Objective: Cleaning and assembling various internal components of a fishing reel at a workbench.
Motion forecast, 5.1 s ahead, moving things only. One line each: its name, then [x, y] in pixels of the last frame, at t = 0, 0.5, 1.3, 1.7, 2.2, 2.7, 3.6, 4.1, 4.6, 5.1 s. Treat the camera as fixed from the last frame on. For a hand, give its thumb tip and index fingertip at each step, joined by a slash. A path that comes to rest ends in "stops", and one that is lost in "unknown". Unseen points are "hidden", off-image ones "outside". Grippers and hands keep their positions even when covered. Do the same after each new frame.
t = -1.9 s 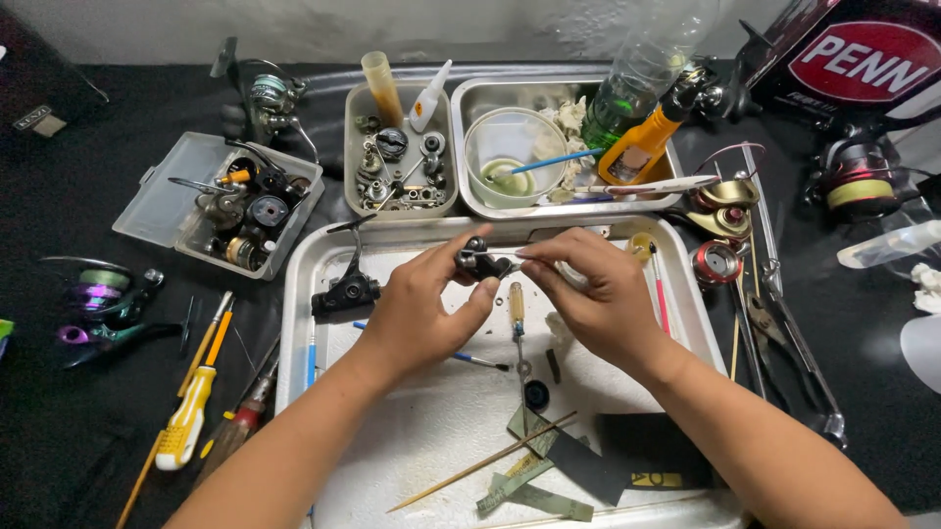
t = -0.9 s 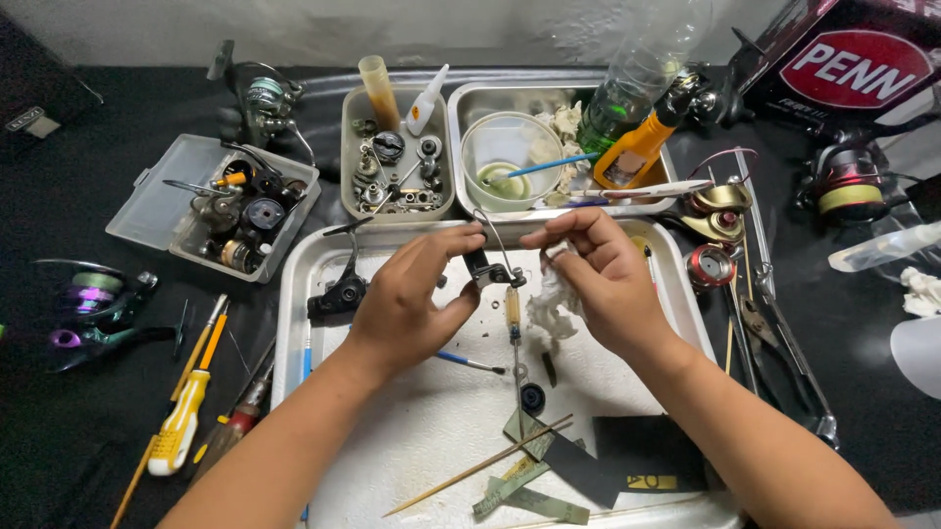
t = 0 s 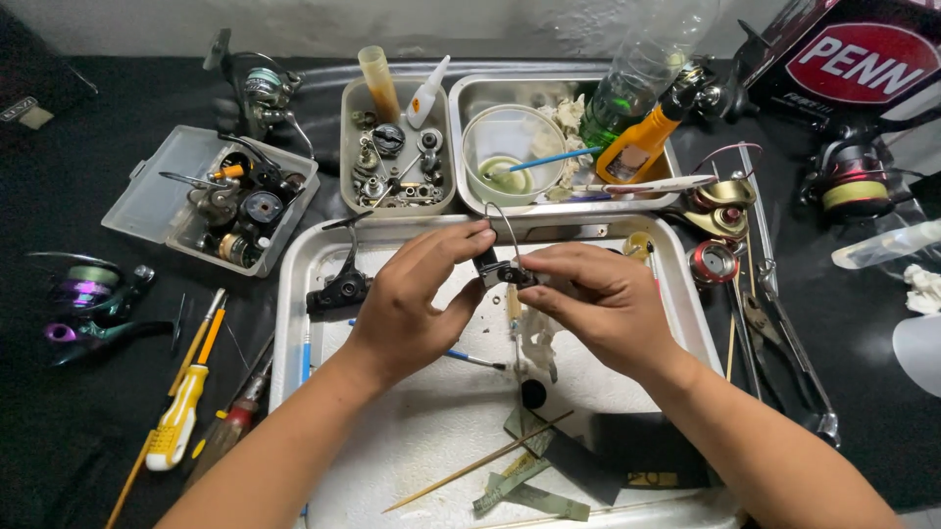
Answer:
black reel rotor with wire bail: [491, 262] [488, 259] [487, 261] [489, 262] [487, 259] [487, 258] [496, 269] [491, 268] [484, 258] [498, 279]
crumpled white tissue: [538, 326] [545, 327] [544, 331] [549, 329] [539, 325] [550, 316] [557, 297] [553, 291] [550, 286] [545, 306]
left hand: [483, 280]/[495, 235] [480, 271]/[497, 233] [480, 269]/[495, 242] [483, 263]/[499, 245] [479, 269]/[496, 239] [483, 270]/[492, 234] [496, 288]/[503, 244] [486, 281]/[490, 248] [499, 283]/[485, 237] [505, 290]/[502, 261]
right hand: [525, 295]/[522, 263] [528, 296]/[534, 277] [530, 280]/[521, 275] [530, 281]/[523, 272] [527, 278]/[518, 272] [549, 262]/[539, 259] [537, 280]/[541, 271] [542, 269]/[521, 281] [552, 244]/[547, 226] [534, 260]/[533, 236]

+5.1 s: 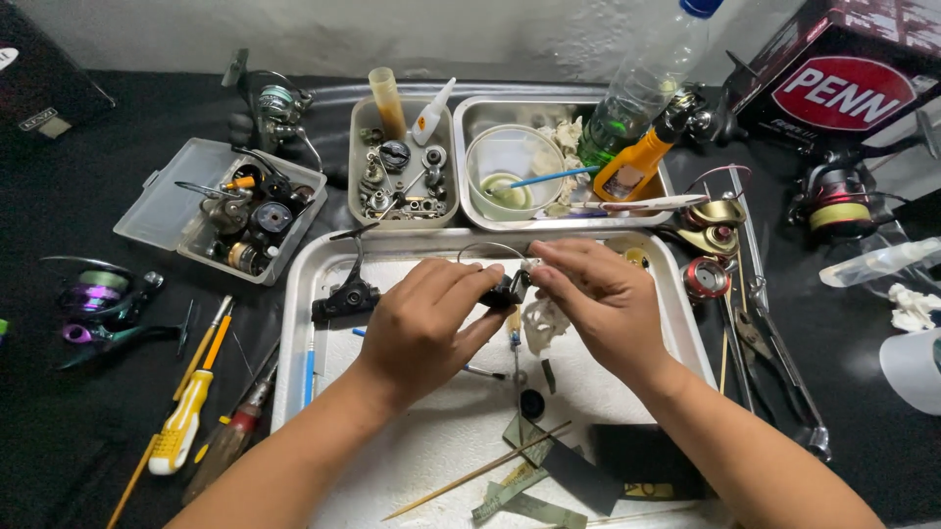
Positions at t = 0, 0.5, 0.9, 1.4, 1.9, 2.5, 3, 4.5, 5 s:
crumpled white tissue: [544, 316] [549, 331] [549, 326] [548, 316] [540, 316] [522, 334] [521, 335] [512, 325] [513, 331]
left hand: [506, 300]/[504, 272] [513, 305]/[502, 278] [507, 300]/[503, 275] [508, 300]/[492, 264] [503, 296]/[493, 264] [515, 317]/[494, 280] [506, 301]/[493, 274] [496, 283]/[495, 263] [502, 291]/[499, 269]
right hand: [534, 271]/[533, 249] [536, 279]/[535, 260] [539, 282]/[535, 254] [536, 285]/[534, 246] [531, 288]/[534, 256] [518, 294]/[513, 296] [520, 291]/[508, 284] [526, 280]/[526, 267] [517, 286]/[514, 277]

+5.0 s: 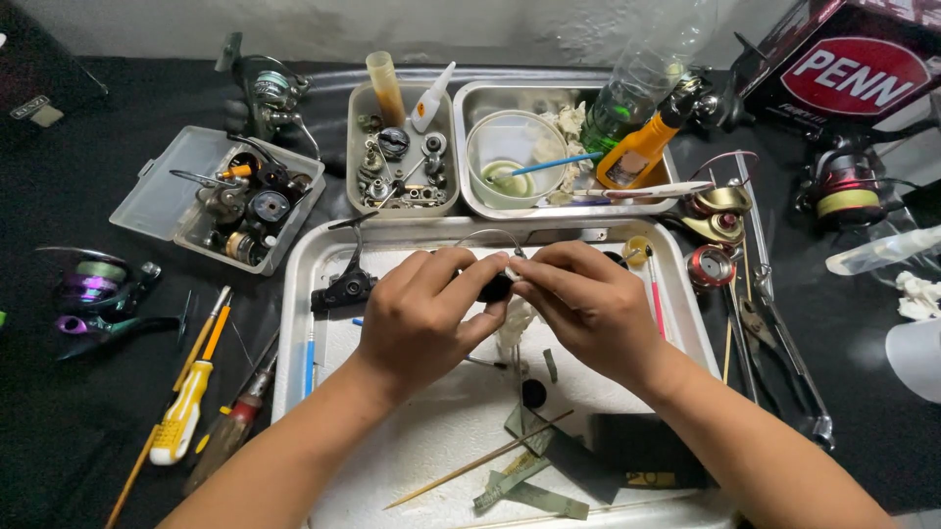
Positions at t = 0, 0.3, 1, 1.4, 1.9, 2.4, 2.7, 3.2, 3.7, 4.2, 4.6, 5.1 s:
black reel rotor with wire bail: [496, 284] [499, 285] [498, 290] [500, 285] [492, 268] [500, 288] [502, 275] [500, 277] [479, 256] [491, 278] stops
crumpled white tissue: [515, 322] [524, 332] [526, 335] [523, 334] [523, 317] [520, 327] [537, 312] [509, 326] [525, 299] [512, 334] [508, 339] [499, 316]
left hand: [504, 281]/[500, 259] [501, 281]/[504, 260] [497, 282]/[503, 265] [502, 283]/[503, 266] [499, 277]/[493, 250] [517, 309]/[500, 268] [519, 306]/[497, 260] [505, 295]/[497, 280] [475, 251]/[470, 233] [492, 278]/[489, 268] [493, 284]/[494, 275] [494, 286]/[495, 277]
right hand: [519, 276]/[516, 267] [520, 277]/[509, 252] [518, 281]/[506, 268] [515, 279]/[515, 284] [539, 265]/[535, 261] [530, 283]/[514, 283] [558, 256]/[560, 245] [516, 291]/[521, 278] [542, 252]/[535, 244] [509, 293]/[506, 248] [508, 296]/[506, 285] [507, 310]/[505, 299]

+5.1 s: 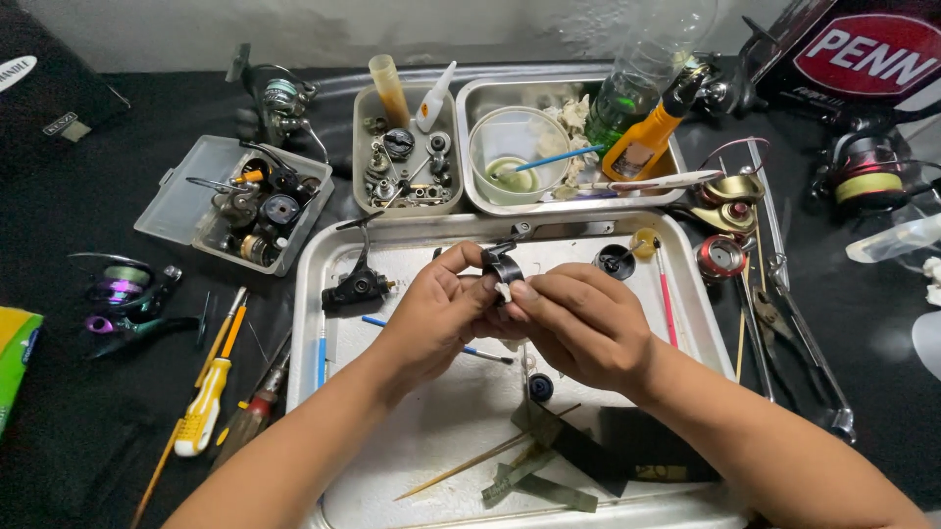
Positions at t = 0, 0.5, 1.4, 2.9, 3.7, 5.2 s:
black reel rotor with wire bail: [500, 270] [493, 260] [513, 253] [465, 85] [477, 105] [509, 135]
crumpled white tissue: [509, 312] [508, 273] [539, 306] [633, 397] stops
light blue paintbrush: [551, 160] [551, 160] [551, 160] [551, 160] [530, 142] [552, 87]
left hand: [499, 280]/[500, 272] [492, 265]/[489, 253] [495, 270]/[491, 237] [464, 96]/[439, 41] [478, 124]/[466, 78] [519, 160]/[509, 112]
right hand: [508, 303]/[505, 292] [508, 286]/[502, 274] [526, 250]/[527, 234] [616, 224]/[607, 196] [525, 142]/[518, 135] [537, 106]/[537, 88]

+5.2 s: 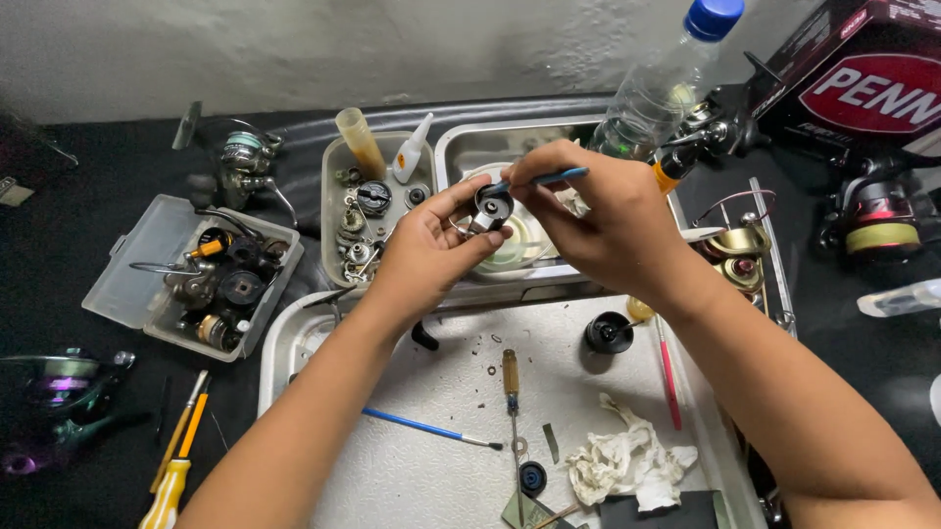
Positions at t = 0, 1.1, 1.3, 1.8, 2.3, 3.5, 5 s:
black reel rotor with wire bail: [493, 206] [489, 204] [488, 202] [471, 194] [462, 184] [495, 212] [494, 200]
light blue paintbrush: [535, 181] [564, 182] [561, 192] [581, 161] [529, 205] [554, 187] [565, 180]
left hand: [504, 237]/[492, 178] [493, 242]/[496, 173] [491, 244]/[497, 174] [481, 233]/[473, 164] [471, 222]/[453, 154] [504, 240]/[493, 178] [500, 237]/[490, 164]
right hand: [520, 194]/[519, 179] [551, 188]/[549, 181] [540, 195]/[549, 189] [561, 164]/[569, 157] [528, 211]/[526, 203] [519, 204]/[510, 198] [536, 188]/[527, 192]

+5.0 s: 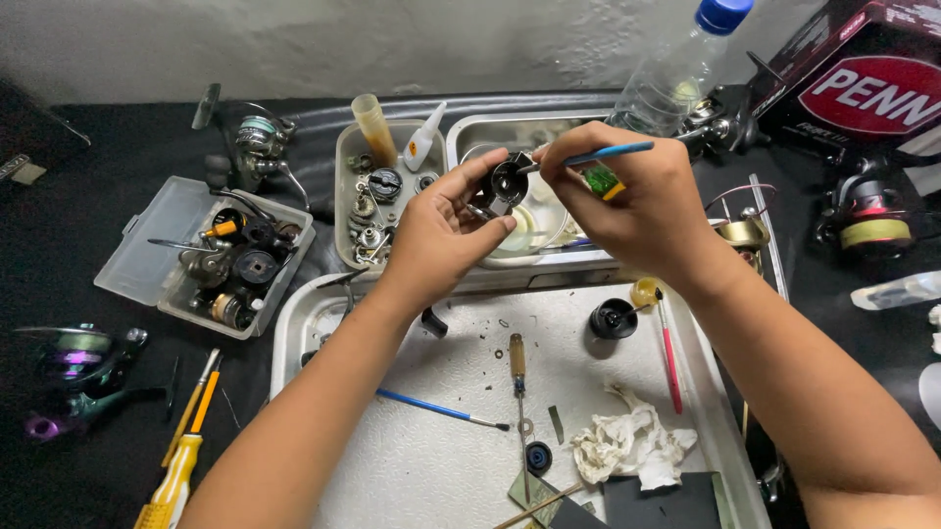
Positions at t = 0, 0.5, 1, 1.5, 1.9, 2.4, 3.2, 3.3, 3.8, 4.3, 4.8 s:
black reel rotor with wire bail: [506, 184] [507, 187] [507, 197] [513, 207] [504, 196] [475, 171] [478, 172] [484, 177] [494, 180] [502, 190] [502, 200]
light blue paintbrush: [581, 159] [596, 155] [572, 171] [581, 166] [596, 143] [529, 203] [599, 131] [602, 132] [567, 152] [554, 161] [550, 169]
left hand: [511, 219]/[503, 148] [515, 225]/[506, 153] [511, 230]/[510, 158] [515, 239]/[521, 166] [511, 229]/[512, 159] [485, 208]/[471, 136] [490, 211]/[476, 143] [495, 217]/[481, 147] [503, 217]/[490, 147] [510, 224]/[501, 158] [512, 225]/[507, 164]
right hand: [551, 168]/[544, 170] [556, 166]/[554, 163] [537, 181]/[528, 187] [549, 188]/[541, 187] [557, 165]/[558, 155] [531, 210]/[533, 202] [564, 148]/[562, 139] [553, 149]/[557, 138] [535, 160]/[532, 156] [533, 164]/[524, 166] [525, 182]/[514, 183]

